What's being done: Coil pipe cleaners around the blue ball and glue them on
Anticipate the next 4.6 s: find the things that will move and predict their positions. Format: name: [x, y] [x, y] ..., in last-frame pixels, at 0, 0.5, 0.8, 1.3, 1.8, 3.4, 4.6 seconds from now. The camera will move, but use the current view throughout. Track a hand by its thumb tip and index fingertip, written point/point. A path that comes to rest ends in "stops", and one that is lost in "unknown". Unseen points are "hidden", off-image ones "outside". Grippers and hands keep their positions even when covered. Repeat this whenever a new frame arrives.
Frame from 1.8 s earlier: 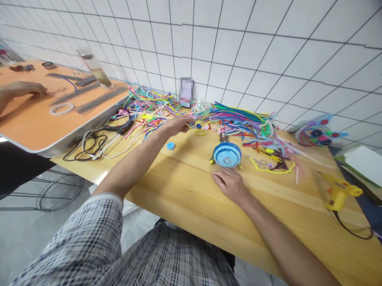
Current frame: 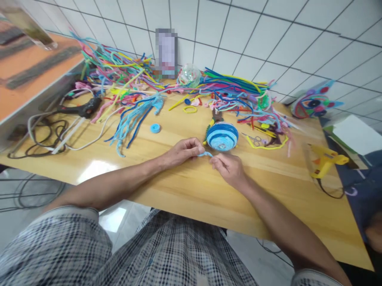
short light blue pipe cleaner: [205, 154] [211, 153] [211, 152] [176, 125] stops
pale yellow pipe cleaner: hidden hidden hidden hidden hidden [63, 82] [115, 98]
left hand: [208, 150]/[199, 152] [208, 152]/[202, 153] [206, 149]/[203, 151] [170, 106]/[169, 107] [120, 101]/[120, 104] [72, 67]/[92, 86] [116, 100]/[116, 100]

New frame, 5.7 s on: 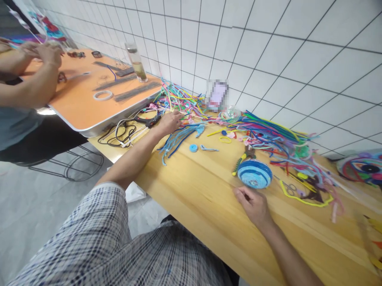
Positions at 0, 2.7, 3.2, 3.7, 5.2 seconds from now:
green pipe cleaner: hidden [195, 111] [194, 107] [203, 108] [197, 119]
right hand: [236, 190]/[235, 197] [201, 104]/[200, 109] [199, 104]/[201, 109] [211, 101]/[209, 108] [206, 111]/[205, 120]

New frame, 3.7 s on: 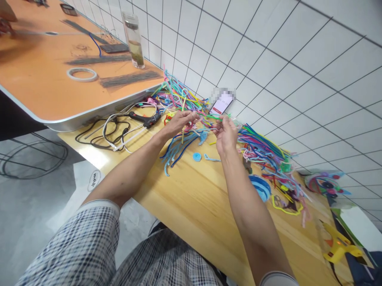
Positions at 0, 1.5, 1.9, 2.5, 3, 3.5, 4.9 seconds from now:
green pipe cleaner: [214, 117] [209, 130] [204, 134] [214, 127] hidden hidden hidden
pale yellow pipe cleaner: [183, 106] [183, 106] [183, 106] [190, 118] [186, 127] [188, 132] [177, 124]
left hand: [199, 113]/[196, 122] [206, 122]/[194, 128] [200, 120]/[193, 125] [194, 105]/[188, 110] [180, 91]/[178, 96] [189, 122]/[183, 126] [182, 108]/[177, 111]
right hand: [225, 112]/[220, 118] [223, 124]/[217, 131] [213, 124]/[207, 134] [217, 125]/[214, 128] [212, 175]/[211, 179] [207, 193]/[208, 202] [203, 191]/[206, 199]

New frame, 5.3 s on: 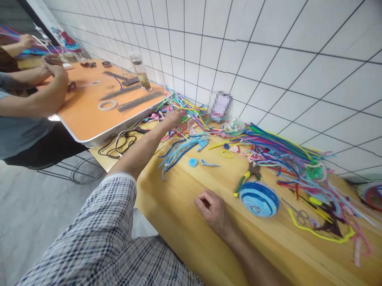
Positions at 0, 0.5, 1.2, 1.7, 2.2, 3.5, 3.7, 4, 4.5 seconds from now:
green pipe cleaner: hidden hidden hidden [189, 121] hidden [252, 182] [248, 216] [232, 220] [231, 220]
left hand: [179, 118]/[184, 116] [177, 103]/[172, 108] [184, 119]/[181, 119] [189, 121]/[188, 118] [193, 124]/[189, 112] [182, 123]/[180, 112] [187, 129]/[186, 126] [199, 178]/[201, 175] [177, 198]/[178, 202]
right hand: [197, 198]/[200, 207] [197, 198]/[200, 207] [191, 181]/[190, 185] [189, 124]/[184, 117] unknown

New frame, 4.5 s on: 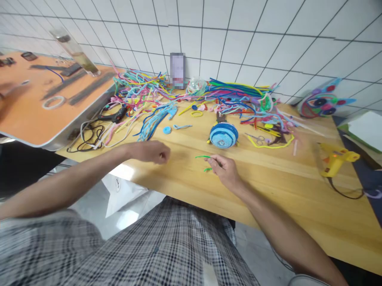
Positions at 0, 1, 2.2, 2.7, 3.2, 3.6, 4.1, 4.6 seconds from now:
blue pipe-cleaner-wrapped ball: [224, 136] [224, 136] [224, 136] [224, 136] [224, 136] [224, 136] [221, 129] [225, 127]
green pipe cleaner: [206, 159] [223, 156] [215, 157] [220, 161] [224, 166] [249, 149] [239, 130] [239, 125]
left hand: [160, 162]/[162, 164] [213, 154]/[207, 161] [212, 155]/[211, 149] unknown
right hand: [207, 158]/[205, 164] [231, 156]/[229, 161] [231, 145]/[241, 129] [205, 169]/[209, 145] [217, 160]/[216, 157] [244, 132]/[242, 134] [237, 118]/[235, 120] [225, 128]/[233, 119]

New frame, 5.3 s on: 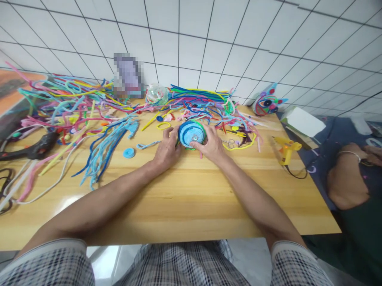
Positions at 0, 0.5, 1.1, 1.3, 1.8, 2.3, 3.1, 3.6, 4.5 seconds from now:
green pipe cleaner: [204, 133] [205, 134] [200, 130] [204, 138] [211, 142] [209, 140] [202, 144] [199, 143] [198, 143]
left hand: [179, 144]/[178, 125] [187, 147]/[182, 125] [193, 139]/[190, 127] stops
right hand: [189, 143]/[196, 122] [187, 143]/[196, 122] [201, 131]/[198, 125] [202, 131]/[201, 128] [209, 129]/[210, 128] [206, 136]/[207, 137] [200, 141]/[203, 145] [200, 140]/[204, 145] [197, 141]/[201, 146]

